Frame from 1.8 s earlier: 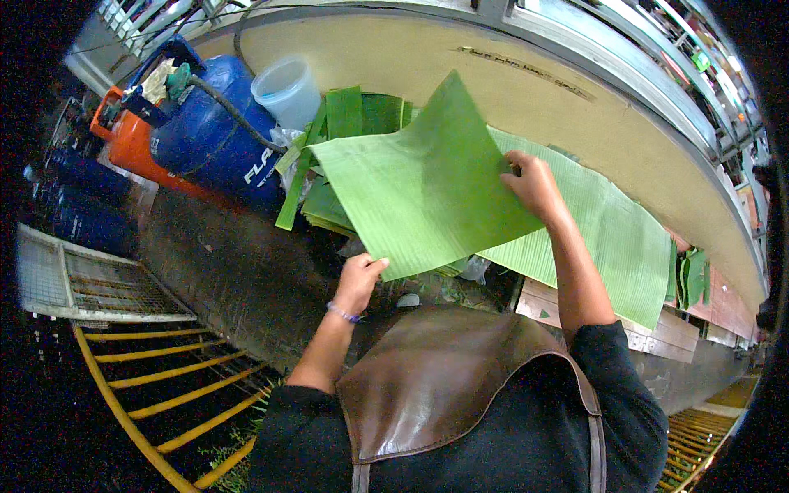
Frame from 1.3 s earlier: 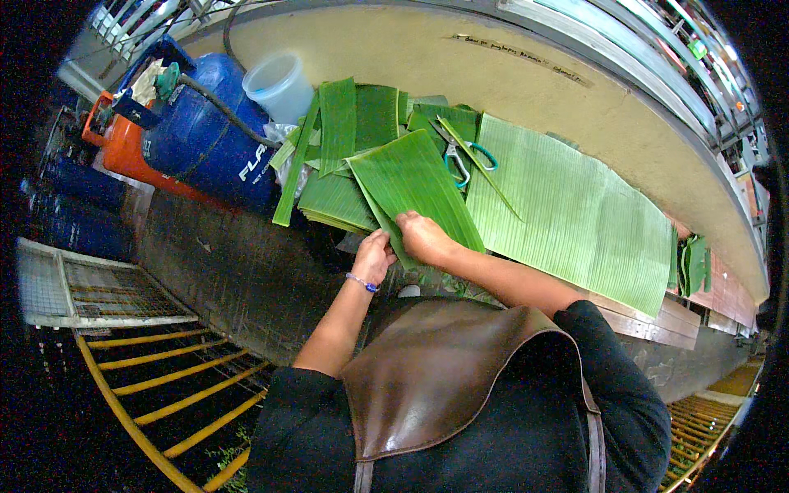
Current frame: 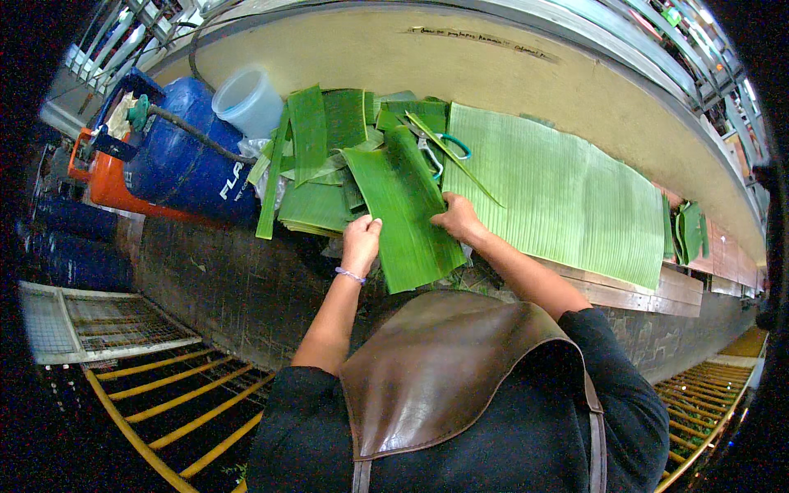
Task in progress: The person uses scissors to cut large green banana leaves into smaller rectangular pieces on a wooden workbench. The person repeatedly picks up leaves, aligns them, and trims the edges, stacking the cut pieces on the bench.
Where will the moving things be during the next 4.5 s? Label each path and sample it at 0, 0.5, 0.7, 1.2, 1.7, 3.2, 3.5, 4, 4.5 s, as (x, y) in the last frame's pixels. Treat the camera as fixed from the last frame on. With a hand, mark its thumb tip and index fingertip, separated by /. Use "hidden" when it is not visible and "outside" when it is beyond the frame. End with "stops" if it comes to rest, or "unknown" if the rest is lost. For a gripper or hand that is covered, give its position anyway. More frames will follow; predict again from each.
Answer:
green banana leaf piece: (404, 212) (415, 199) (422, 204) (393, 209) (339, 226) (416, 202) (395, 193) (383, 192) (387, 196)
teal-handled scissors: (430, 143) (430, 143) (430, 143) (430, 143) (430, 143) (516, 188) (495, 176) (475, 180) (471, 183)
thin leaf rib strip: (454, 158) (454, 158) (454, 158) (454, 158) (449, 139) (448, 104) stops
left hand: (379, 220)/(379, 228) (417, 216)/(418, 216) (419, 223)/(423, 218) (381, 210)/(371, 181) (328, 235)/(326, 202) (397, 233)/(397, 177) (371, 219)/(385, 170) (353, 214)/(370, 169) (358, 223)/(380, 182)
right hand: (434, 217)/(439, 202) (419, 216)/(432, 215) (430, 214)/(436, 213) (418, 206)/(416, 208) (471, 157)/(470, 155) (522, 218)/(485, 182) (494, 203)/(473, 178) (471, 202)/(465, 192) (463, 202)/(457, 194)

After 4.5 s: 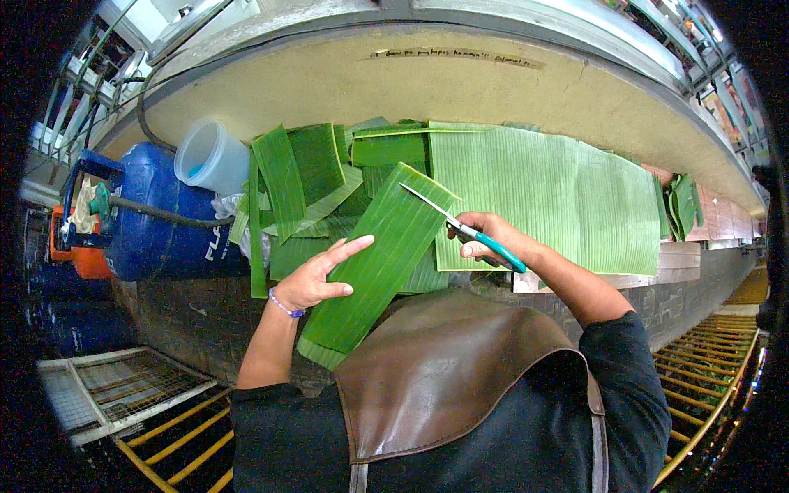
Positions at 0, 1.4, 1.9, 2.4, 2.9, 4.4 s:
green banana leaf piece: (380, 259) (394, 195) (376, 190) (368, 189) (373, 192) (374, 144)
teal-handled scissors: (466, 229) (450, 186) (439, 191) (440, 186) (441, 189) (458, 252)
left hand: (356, 296)/(370, 242) (347, 190)/(342, 161) (366, 197)/(346, 159) (365, 202)/(336, 159) (367, 200)/(333, 162) (375, 167)/(343, 116)
right hand: (460, 255)/(451, 236) (430, 220)/(408, 176) (420, 225)/(413, 183) (429, 210)/(425, 176) (430, 214)/(424, 184) (460, 287)/(439, 245)

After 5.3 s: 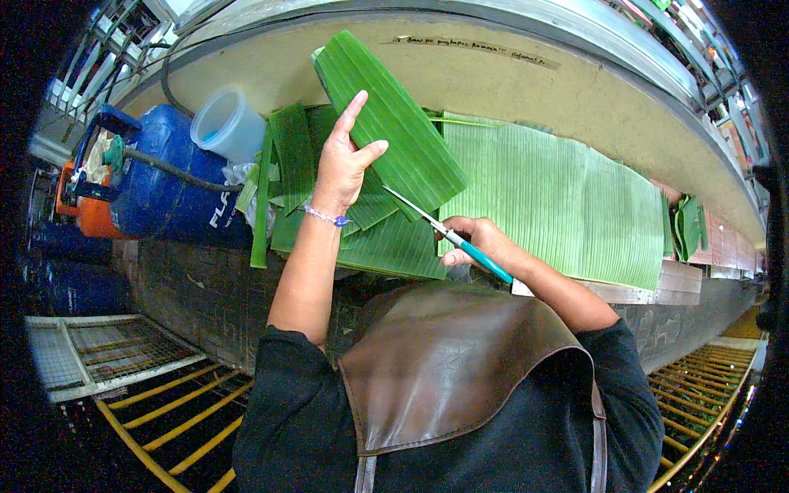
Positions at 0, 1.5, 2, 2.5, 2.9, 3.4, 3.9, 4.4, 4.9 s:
green banana leaf piece: (390, 123) (368, 116) (369, 116) (366, 122) (386, 138) (391, 139) (364, 121) stops
teal-handled scissors: (451, 237) (452, 224) (451, 223) (462, 244) (475, 241) (472, 237) (461, 241) (461, 220) (459, 219)
left hand: (389, 147)/(366, 95) (376, 135)/(338, 94) (378, 138)/(339, 97) (368, 143)/(336, 100) (384, 158)/(362, 111) (390, 163)/(368, 111) (364, 142)/(337, 94) (372, 142)/(338, 98) (375, 146)/(337, 102)
right hand: (439, 266)/(441, 236) (437, 242)/(433, 212) (436, 242)/(434, 219) (460, 272)/(449, 241) (468, 271)/(456, 233) (464, 265)/(455, 237) (455, 271)/(452, 239) (446, 237)/(440, 208) (441, 232)/(439, 206)

